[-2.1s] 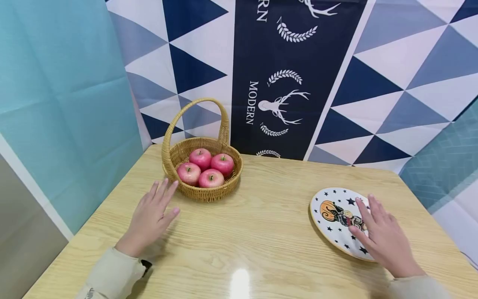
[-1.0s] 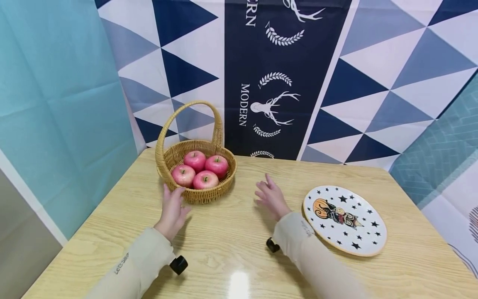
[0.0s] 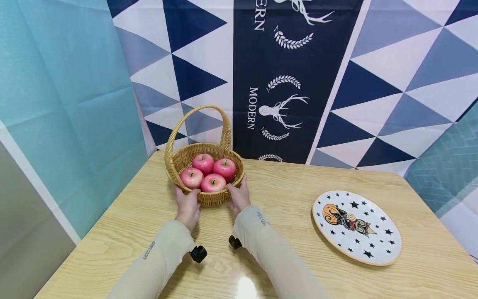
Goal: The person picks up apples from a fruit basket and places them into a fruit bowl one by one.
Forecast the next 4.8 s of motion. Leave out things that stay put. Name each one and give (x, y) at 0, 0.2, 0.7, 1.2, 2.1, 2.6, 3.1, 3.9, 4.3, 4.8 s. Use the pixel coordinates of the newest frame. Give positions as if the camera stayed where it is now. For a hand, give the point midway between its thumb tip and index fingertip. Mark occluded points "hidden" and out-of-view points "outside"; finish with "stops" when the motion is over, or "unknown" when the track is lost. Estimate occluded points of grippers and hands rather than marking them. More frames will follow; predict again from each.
wicker basket with handle: (206, 174) (207, 174) (218, 178) (238, 187) (266, 201) stops
red apple: (214, 184) (214, 184) (224, 190) (243, 202) (269, 220) (268, 219) (268, 219) (268, 219) (268, 219) (264, 218)
red apple: (224, 169) (225, 170) (237, 176) (258, 186) (285, 202) stops
left hand: (194, 185) (195, 186) (206, 190) (222, 199) (244, 215) (216, 179) (242, 164) (252, 160) stops
right hand: (244, 180) (245, 180) (256, 187) (274, 199) (309, 221) (322, 201) (301, 193) (275, 211) (269, 215) (267, 219)

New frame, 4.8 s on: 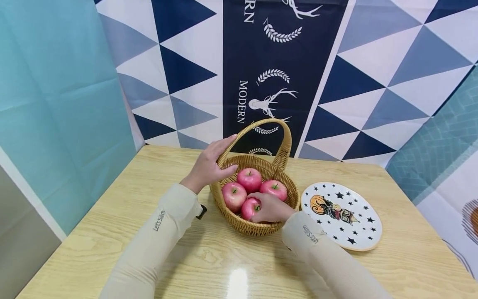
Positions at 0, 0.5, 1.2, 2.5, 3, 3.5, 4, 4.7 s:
red apple: (253, 209) (253, 209) (254, 207) (254, 205) (259, 206) (268, 202) (278, 201) (296, 196)
right hand: (256, 211) (257, 209) (258, 206) (259, 201) (263, 204) (272, 200) (281, 198) (299, 195)

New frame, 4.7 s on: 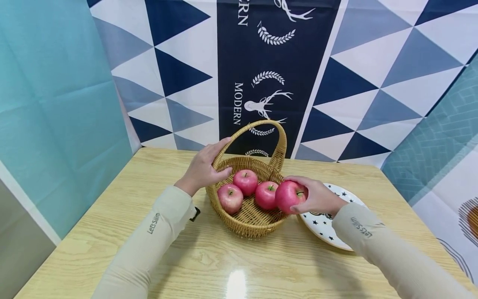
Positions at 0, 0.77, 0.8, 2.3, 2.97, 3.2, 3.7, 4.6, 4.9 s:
red apple: (291, 197) (307, 195) (309, 196) (352, 193) (352, 198) (351, 199) (351, 201) stops
right hand: (294, 195) (313, 193) (314, 192) (359, 186) (358, 193) (357, 194) (357, 195) (355, 194) (356, 183)

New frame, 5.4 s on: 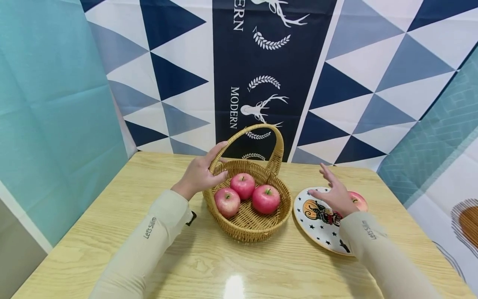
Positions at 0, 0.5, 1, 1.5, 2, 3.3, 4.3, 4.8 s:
right hand: (323, 175) (296, 175) (281, 181) (275, 186) (274, 186) (270, 194) (267, 199) (269, 193)

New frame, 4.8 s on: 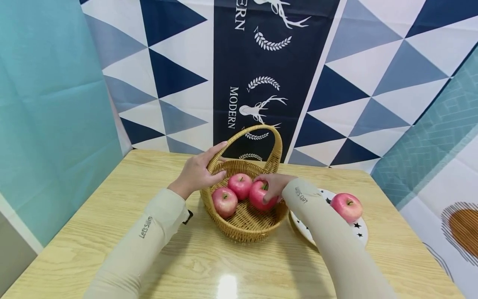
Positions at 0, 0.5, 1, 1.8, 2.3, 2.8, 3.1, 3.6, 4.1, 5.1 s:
red apple: (264, 195) (270, 188) (278, 185) (288, 182) (310, 184) (320, 196) (322, 208) (327, 218) (339, 227) (353, 235)
right hand: (267, 194) (273, 188) (281, 183) (292, 179) (314, 182) (325, 196) (326, 208) (333, 217) (344, 226) (356, 232)

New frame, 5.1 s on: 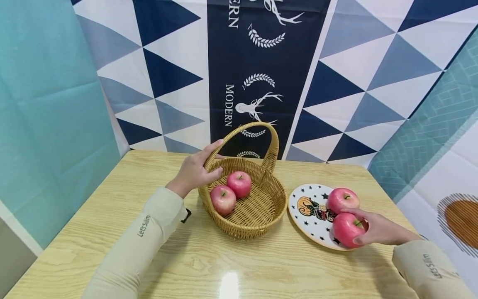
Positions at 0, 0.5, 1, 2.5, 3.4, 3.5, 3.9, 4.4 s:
right hand: (353, 226) (348, 224) (348, 222) (308, 182) (257, 182) (252, 185) (237, 186) (227, 190)

